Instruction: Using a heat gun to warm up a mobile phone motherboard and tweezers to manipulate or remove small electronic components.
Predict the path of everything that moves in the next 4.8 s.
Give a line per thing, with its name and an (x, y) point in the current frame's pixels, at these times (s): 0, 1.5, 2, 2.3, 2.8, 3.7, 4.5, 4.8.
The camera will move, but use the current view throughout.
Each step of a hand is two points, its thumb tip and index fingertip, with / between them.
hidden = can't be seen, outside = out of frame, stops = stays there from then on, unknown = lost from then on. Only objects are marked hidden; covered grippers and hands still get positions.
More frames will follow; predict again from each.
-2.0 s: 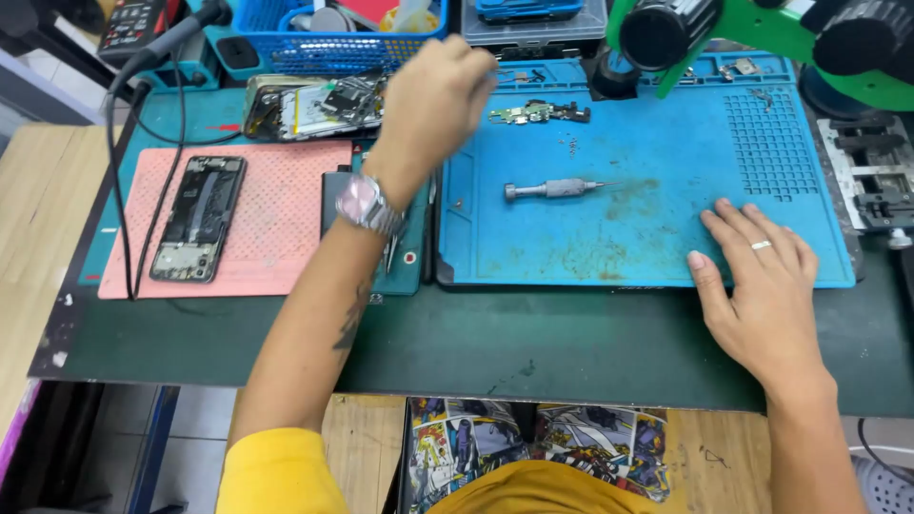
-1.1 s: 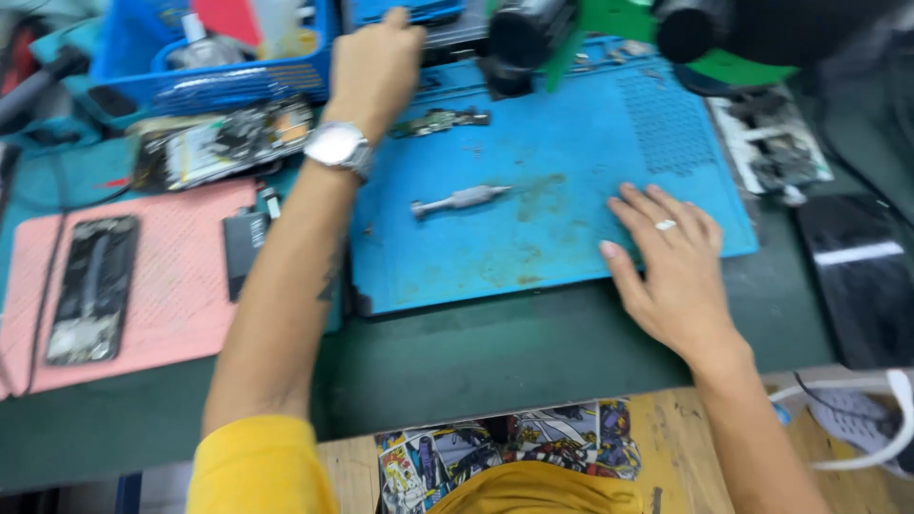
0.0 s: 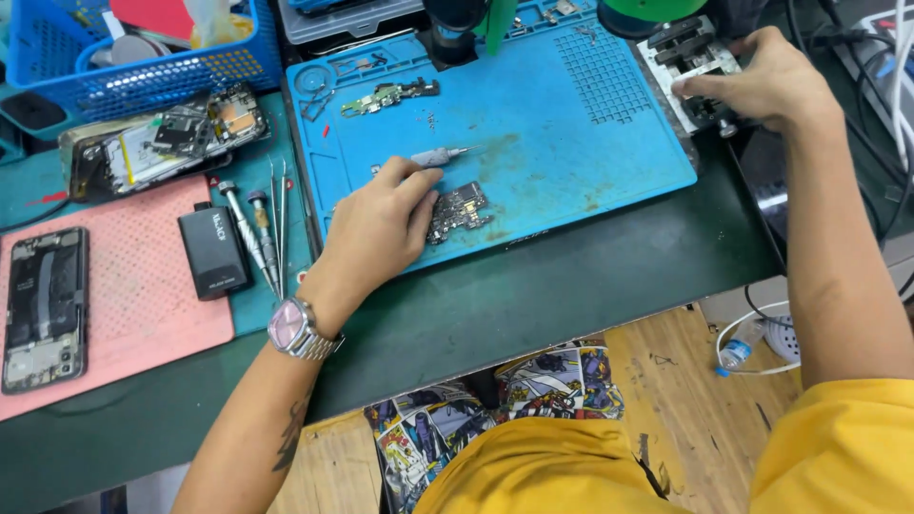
phone motherboard: (454, 211) (427, 245) (408, 217) (461, 196) (465, 225) (457, 195) stops
metal circuit board holder: (693, 74) (535, 170) (510, 195) (511, 192) (484, 224) (462, 203) stops
gray precision screwdriver: (428, 158) (428, 158) (428, 158) (428, 158) (428, 158) (428, 158) (428, 158) (430, 118)
left hand: (434, 196)/(440, 173) (427, 265)/(417, 228) (409, 241)/(399, 202) (462, 215)/(463, 176) (461, 248)/(457, 219) (436, 221)/(429, 193) (410, 157)/(403, 131) (422, 120)/(421, 108)
right hand: (680, 87)/(745, 46) (505, 138)/(495, 150) (494, 159)/(476, 143) (538, 271)/(527, 116) (525, 295)/(455, 163) (499, 210)/(466, 171) (520, 284)/(450, 148) (498, 317)/(449, 157)

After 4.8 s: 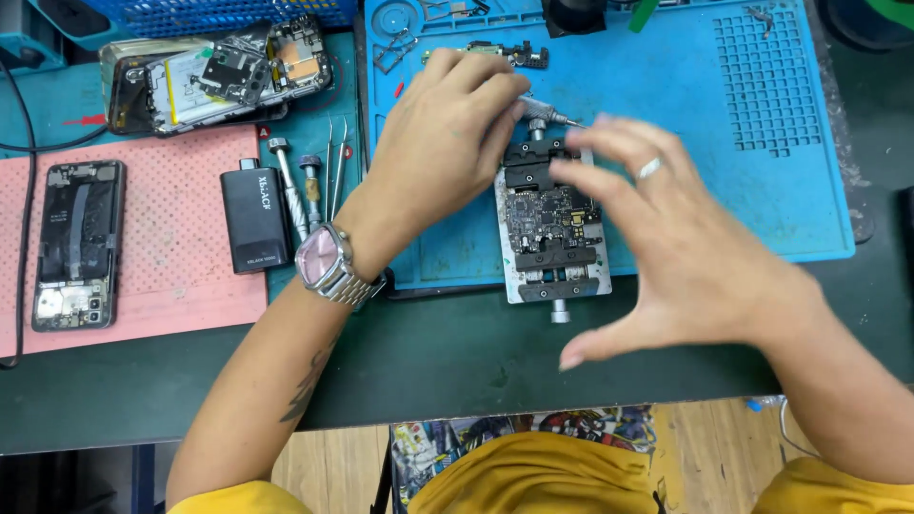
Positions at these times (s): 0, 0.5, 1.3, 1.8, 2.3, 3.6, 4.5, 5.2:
phone motherboard: (550, 216) (558, 220) (577, 182) (574, 195) stops
metal circuit board holder: (551, 220) (563, 226) (579, 185) (576, 199) (578, 196) (571, 200) (588, 194) (574, 195)
gray precision screwdriver: (534, 109) (511, 104) (450, 123) stops
left hand: (523, 108)/(523, 90) (479, 104)/(465, 101) (489, 194)/(476, 172) (488, 227)/(471, 209) (483, 230)/(474, 203) (543, 217)/(519, 148) (595, 248)/(582, 162) (483, 216)/(474, 202)
right hand: (564, 369)/(552, 169) (580, 314)/(585, 219) (624, 241)/(598, 143) (629, 247)/(587, 144) (691, 235)/(677, 135) (679, 205)/(683, 187) (680, 211)/(677, 169) (682, 201)/(674, 177)

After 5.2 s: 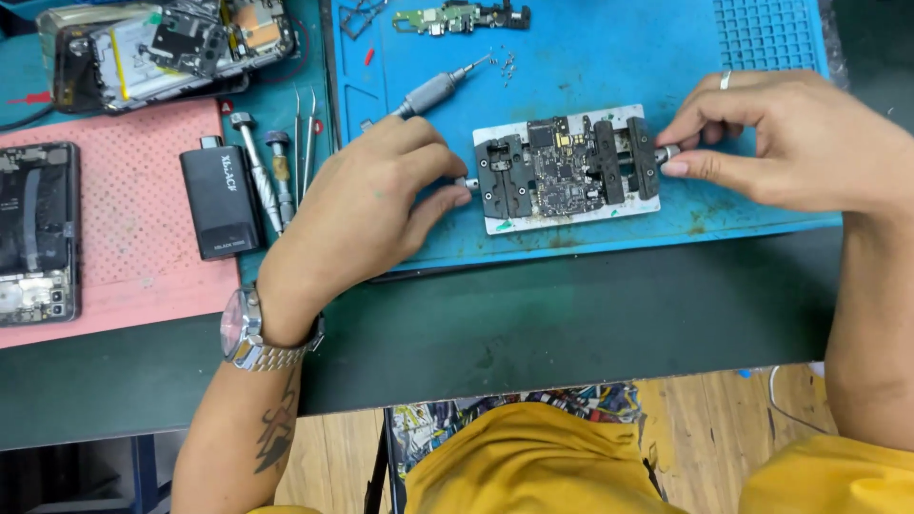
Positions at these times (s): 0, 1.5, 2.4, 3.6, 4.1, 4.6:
left hand: (468, 194)/(458, 178) (457, 204)/(453, 177) (458, 201)/(456, 174) (472, 194)/(468, 163) (448, 182)/(445, 159) outside
right hand: (678, 172)/(671, 146) outside outside outside unknown

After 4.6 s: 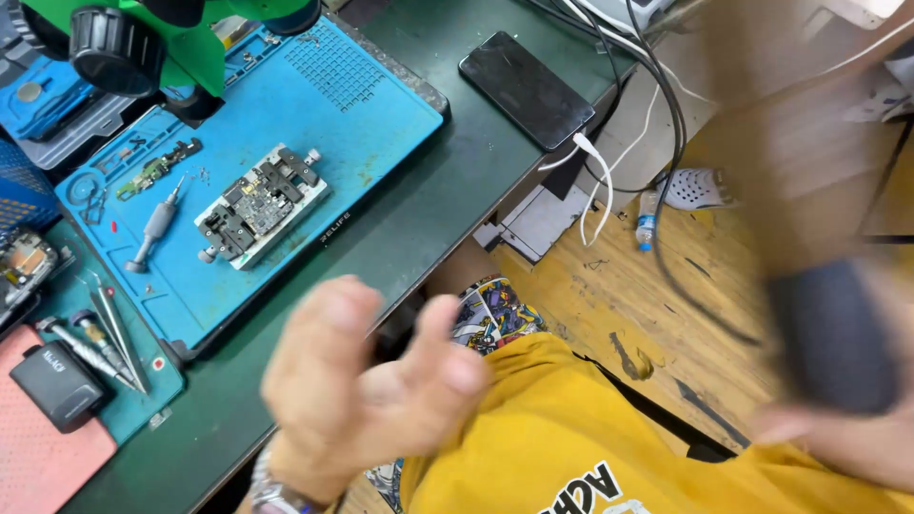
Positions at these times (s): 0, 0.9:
left hand: (428, 310)/(360, 318) (37, 250)/outside

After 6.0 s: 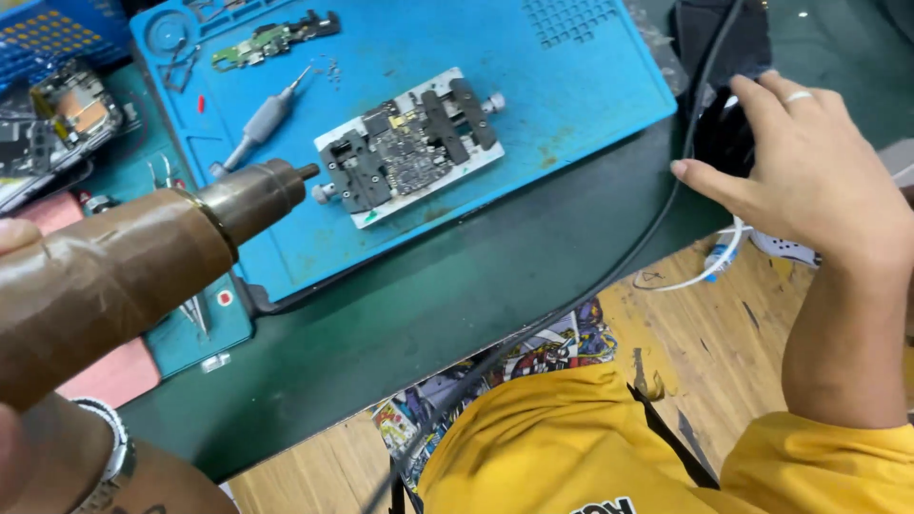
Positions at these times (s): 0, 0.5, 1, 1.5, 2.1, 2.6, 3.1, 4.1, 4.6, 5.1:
metal circuit board holder: (408, 147) (408, 147) (408, 147) (408, 147) (403, 138) (395, 138) (399, 138) (365, 155) stops
heat gun with brown taped barrel: hidden (92, 294) outside outside outside (232, 146) (323, 113) hidden hidden outside
metal tweezers: (171, 178) (171, 178) hidden hidden hidden hidden hidden (192, 229) (168, 173) outside
black smartphone: (728, 136) (729, 45) hidden hidden (676, 19) stops
right hand: (683, 174)/(741, 81) (721, 107)/outside unknown

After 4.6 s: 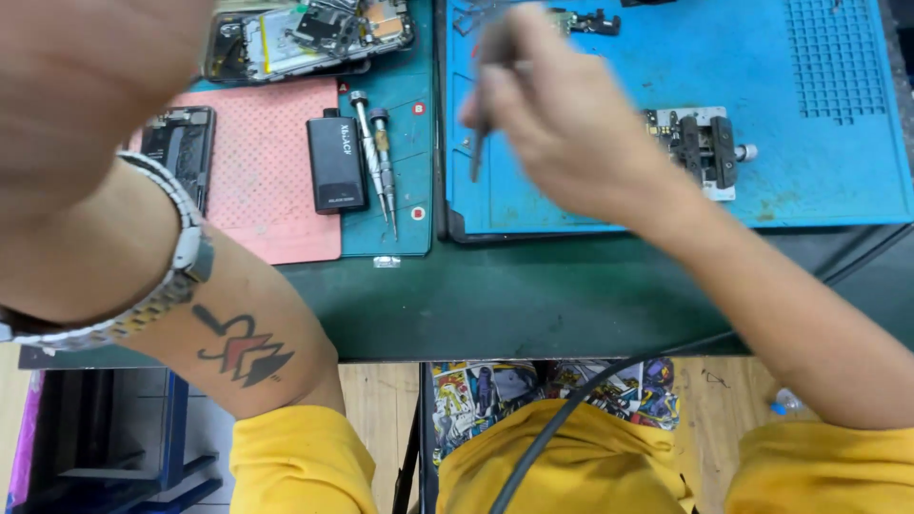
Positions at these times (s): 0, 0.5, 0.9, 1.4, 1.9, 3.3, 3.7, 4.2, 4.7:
heat gun with brown taped barrel: hidden (405, 128) (456, 144) (465, 145) (452, 136) (426, 148) (415, 154) (429, 163) (428, 159)
metal tweezers: (483, 114) (780, 72) (702, 155) (695, 156) (697, 150) (685, 153) stops
right hand: (482, 77)/(485, 81) (779, 114)/(802, 90) (738, 168)/(713, 130) (742, 160)/(721, 132) (745, 137)/(735, 124) (728, 158)/(728, 141) stops

